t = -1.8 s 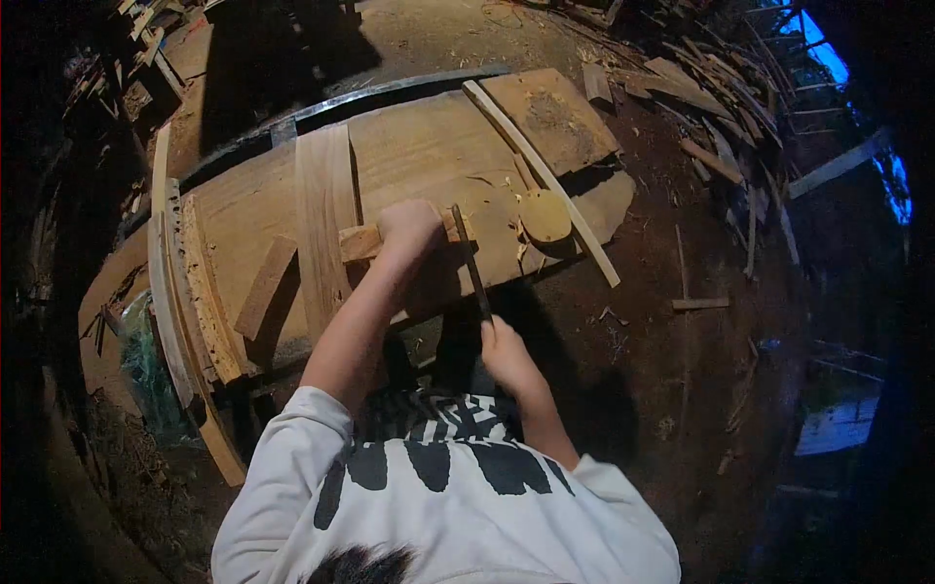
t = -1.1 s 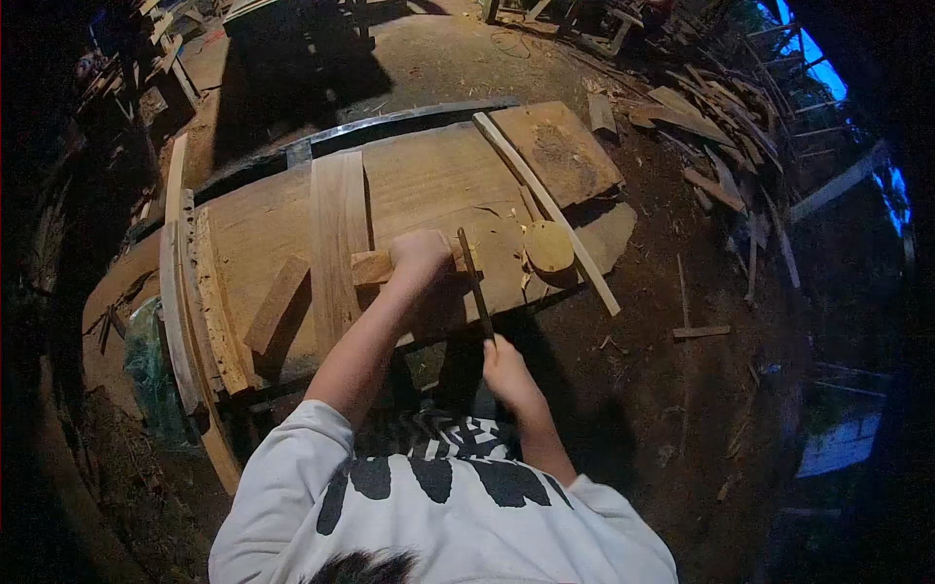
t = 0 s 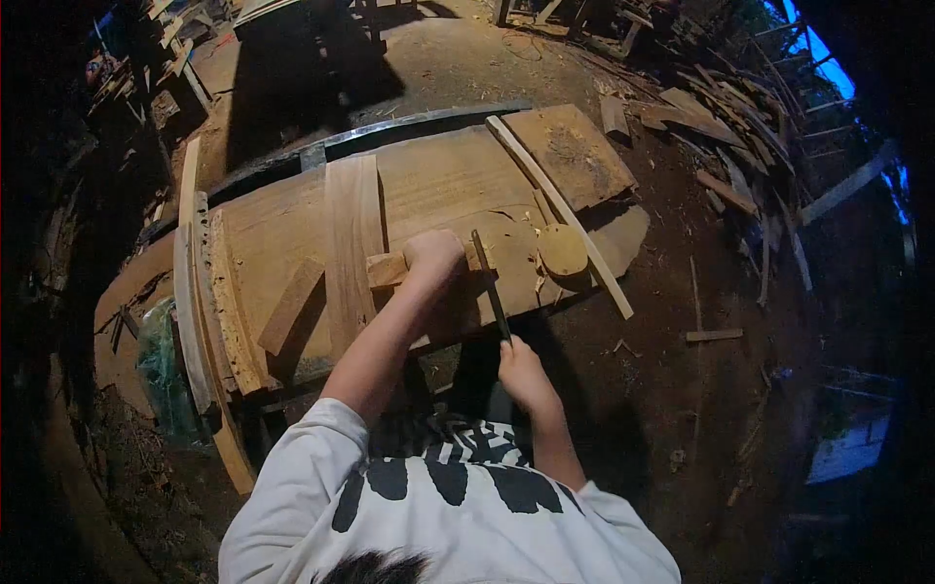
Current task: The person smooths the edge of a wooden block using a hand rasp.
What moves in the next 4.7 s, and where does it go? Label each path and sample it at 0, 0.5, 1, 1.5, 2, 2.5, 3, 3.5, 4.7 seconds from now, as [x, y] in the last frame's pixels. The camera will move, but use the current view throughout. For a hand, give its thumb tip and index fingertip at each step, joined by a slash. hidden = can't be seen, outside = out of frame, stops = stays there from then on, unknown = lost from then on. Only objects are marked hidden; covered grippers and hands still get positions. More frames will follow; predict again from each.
long dark metal rasp: [491, 285] [491, 286] [487, 274] [479, 254] [474, 242] [475, 243] [479, 252] [486, 273] [479, 255]
right hand: [506, 342]/[505, 346] [506, 341]/[505, 342] [503, 330]/[502, 333] [497, 307]/[498, 310] [487, 296]/[489, 300] [493, 298]/[495, 303] [495, 305]/[494, 308] [505, 329]/[504, 332] [495, 308]/[494, 309]

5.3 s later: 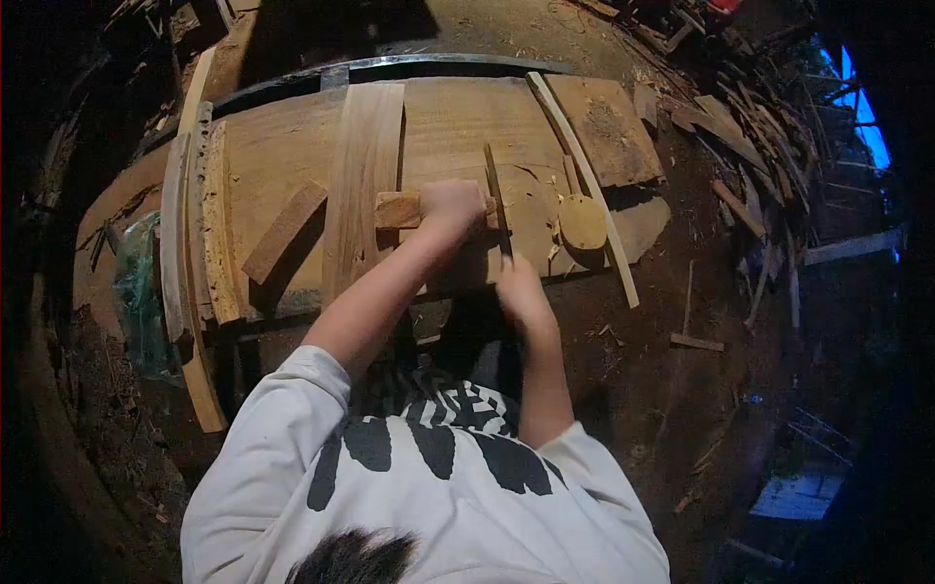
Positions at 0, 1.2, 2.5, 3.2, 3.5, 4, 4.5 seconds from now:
long dark metal rasp: [498, 199] [502, 213] [496, 190] [496, 188] [509, 255] [509, 264] [509, 256]
right hand: [505, 258]/[501, 261] [510, 269]/[510, 275] [509, 248]/[508, 254] [501, 245]/[501, 250] [517, 319]/[514, 319] stops

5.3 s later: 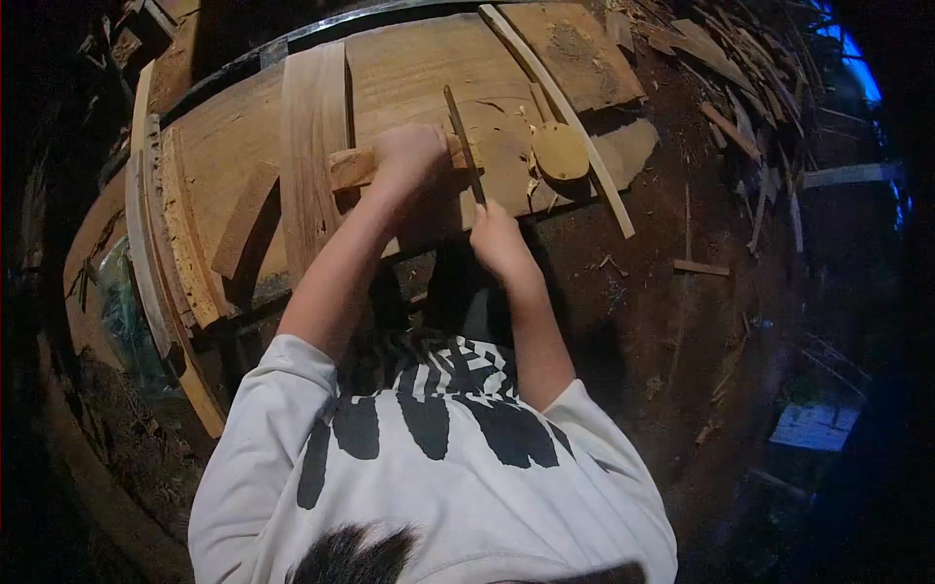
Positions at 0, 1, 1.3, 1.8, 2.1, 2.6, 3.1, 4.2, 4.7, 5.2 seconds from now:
long dark metal rasp: [463, 145] [469, 166] [546, 186] [535, 179] [574, 157] [553, 147] [530, 148] [538, 165] [455, 183] [448, 185]
wooden block with tapered ends: [403, 161] [394, 171] [408, 174] [426, 195] [425, 217] [384, 232] [371, 240] [366, 252] [375, 197] [377, 193]
left hand: [443, 134]/[426, 146] [442, 177]/[415, 151] [455, 184]/[422, 158] [455, 225]/[448, 169] [443, 260]/[463, 197] [408, 252]/[424, 228] [400, 262]/[405, 247] [391, 253]/[391, 226] [407, 196]/[396, 169] [429, 173]/[405, 164]
right hand: [480, 208]/[481, 213] [482, 235]/[477, 253] [535, 251]/[526, 269] [524, 259]/[517, 271] [518, 251]/[515, 251] [469, 261]/[476, 238] [451, 272]/[471, 236] [467, 264]/[475, 242] [466, 252]/[463, 256] [456, 257]/[455, 263]

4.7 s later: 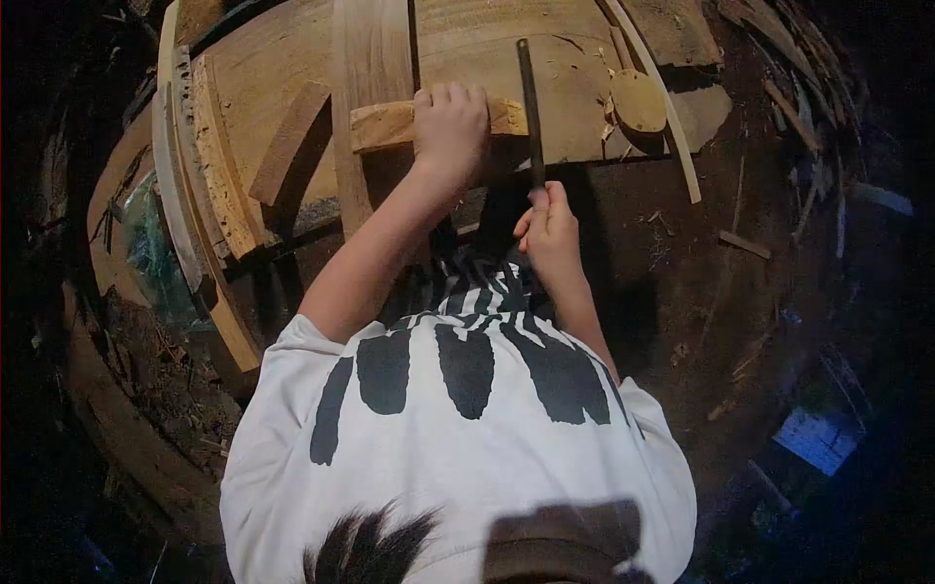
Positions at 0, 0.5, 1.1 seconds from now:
left hand: [475, 124]/[466, 95] [503, 103]/[475, 91] [500, 93]/[476, 97]

